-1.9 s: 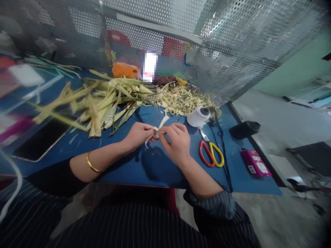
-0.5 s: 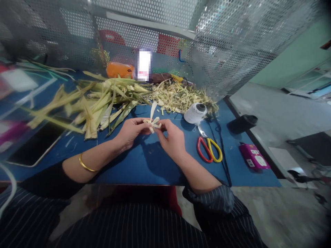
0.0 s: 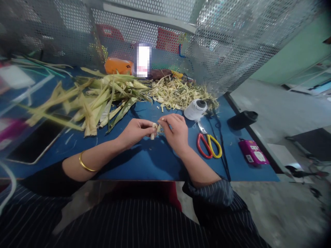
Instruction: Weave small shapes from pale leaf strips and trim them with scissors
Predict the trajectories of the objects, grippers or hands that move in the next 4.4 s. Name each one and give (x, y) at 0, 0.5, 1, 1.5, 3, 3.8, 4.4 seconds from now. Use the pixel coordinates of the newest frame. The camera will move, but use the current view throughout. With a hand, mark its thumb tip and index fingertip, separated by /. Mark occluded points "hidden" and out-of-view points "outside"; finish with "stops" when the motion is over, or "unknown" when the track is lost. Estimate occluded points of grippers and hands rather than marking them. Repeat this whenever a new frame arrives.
small woven pale leaf-strip knot: (156, 127) (156, 127) (151, 122) (152, 120) (154, 126) (160, 139) (159, 142)
left hand: (158, 130)/(158, 132) (159, 129)/(158, 130) (154, 121)/(153, 121) (154, 121)/(153, 119) (155, 127)/(150, 126) (160, 143)/(159, 145) (164, 145)/(160, 149)
right hand: (160, 121)/(159, 124) (160, 120)/(161, 121) (152, 128)/(153, 130) (164, 116)/(161, 114) (155, 125)/(157, 130) (159, 120)/(161, 126) (155, 122)/(157, 128)

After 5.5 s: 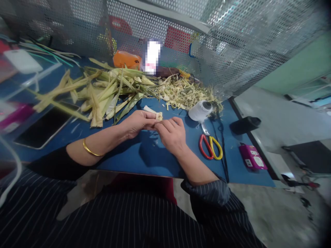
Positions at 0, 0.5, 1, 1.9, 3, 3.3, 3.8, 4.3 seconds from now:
small woven pale leaf-strip knot: (158, 116) (157, 115) (158, 120) (160, 120) (162, 132) (162, 136) (160, 126) (160, 115)
left hand: (163, 122)/(160, 124) (160, 118)/(159, 115) (162, 117)/(160, 121) (163, 121)/(160, 120) (164, 135)/(161, 139) (166, 137)/(164, 142) (166, 125)/(161, 131) (164, 118)/(163, 120)
right hand: (157, 128)/(154, 128) (157, 131)/(155, 131) (159, 123)/(160, 129) (165, 116)/(164, 124) (158, 124)/(161, 127) (163, 120)/(165, 124) (162, 121)/(165, 126) (169, 122)/(168, 123)

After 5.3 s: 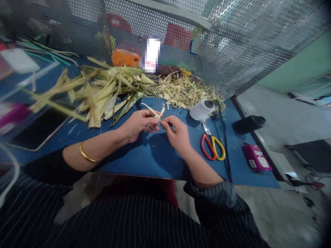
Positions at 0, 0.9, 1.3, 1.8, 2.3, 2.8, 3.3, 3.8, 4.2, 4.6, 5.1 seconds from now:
small woven pale leaf-strip knot: (158, 117) (161, 119) (162, 130) (162, 131) (159, 113) (159, 114) (157, 109) (161, 117) (157, 117) (159, 123) (160, 127)
left hand: (162, 121)/(162, 117) (165, 118)/(163, 123) (168, 130)/(161, 137) (167, 137)/(162, 144) (163, 116)/(164, 113) (164, 118)/(164, 116) (159, 112)/(159, 107) (162, 119)/(166, 117) (163, 116)/(163, 115) (166, 123)/(164, 127) (165, 126)/(166, 131)
right hand: (163, 121)/(165, 126) (165, 119)/(166, 128) (164, 120)/(166, 124) (160, 123)/(164, 129) (160, 126)/(160, 128) (158, 126)/(159, 132) (173, 121)/(171, 124) (163, 121)/(162, 126) (165, 122)/(163, 115) (164, 119)/(163, 122) (178, 111)/(174, 117)

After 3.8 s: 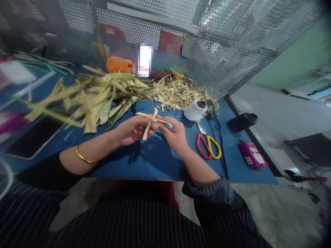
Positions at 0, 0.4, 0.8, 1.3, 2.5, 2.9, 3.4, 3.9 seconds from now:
small woven pale leaf-strip knot: (154, 119) (150, 119) (152, 125) (154, 129) (151, 123) (151, 122) (155, 124) (150, 120)
left hand: (154, 121)/(158, 119) (155, 118)/(156, 117) (158, 125)/(158, 129) (159, 128)/(160, 133) (156, 122)/(158, 121) (158, 123)/(159, 122) (157, 126)/(158, 122) (154, 120)/(152, 118)
right hand: (156, 123)/(156, 128) (158, 124)/(156, 117) (157, 121)/(156, 124) (170, 113)/(167, 118) (157, 126)/(156, 128) (153, 130)/(149, 131) (156, 122)/(159, 124) (153, 132)/(148, 127)

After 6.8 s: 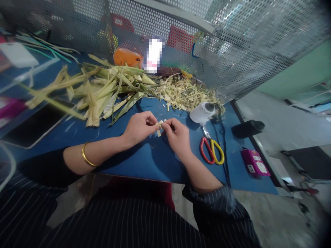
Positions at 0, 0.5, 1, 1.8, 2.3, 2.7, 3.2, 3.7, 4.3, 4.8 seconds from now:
small woven pale leaf-strip knot: (160, 125) (160, 130) (163, 136) (157, 118) (156, 117) (159, 118) (157, 119) (161, 129) (159, 133) (163, 133)
left hand: (161, 127)/(156, 126) (163, 132)/(159, 130) (165, 143)/(163, 145) (164, 121)/(161, 125) (163, 120)/(161, 123) (163, 122)/(162, 123) (163, 121)/(163, 120) (166, 129)/(163, 133) (165, 139)/(161, 141) (168, 136)/(163, 142)
right hand: (164, 123)/(164, 128) (163, 125)/(163, 130) (164, 121)/(165, 127) (160, 126)/(164, 134) (158, 130)/(152, 128) (161, 129)/(155, 127) (166, 124)/(164, 124) (164, 121)/(166, 126) (157, 127)/(159, 129) (166, 119)/(166, 124)

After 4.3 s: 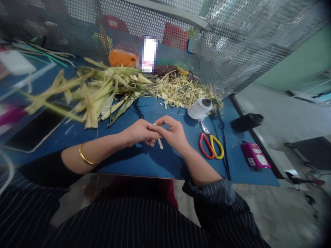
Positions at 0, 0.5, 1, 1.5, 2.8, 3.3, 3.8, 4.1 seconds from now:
small woven pale leaf-strip knot: (157, 131) (160, 131) (158, 127) (156, 113) (155, 118) (159, 128) (159, 129) (158, 122)
left hand: (162, 137)/(159, 139) (165, 133)/(160, 140) (163, 126)/(159, 133) (160, 116)/(160, 115) (159, 116)/(156, 121) (164, 128)/(157, 134) (164, 132)/(157, 140) (161, 123)/(157, 130)
right hand: (155, 125)/(156, 128) (163, 117)/(163, 122) (161, 119)/(164, 124) (162, 120)/(163, 127) (166, 117)/(164, 129) (163, 119)/(166, 124) (159, 122)/(160, 126) (162, 118)/(162, 120)

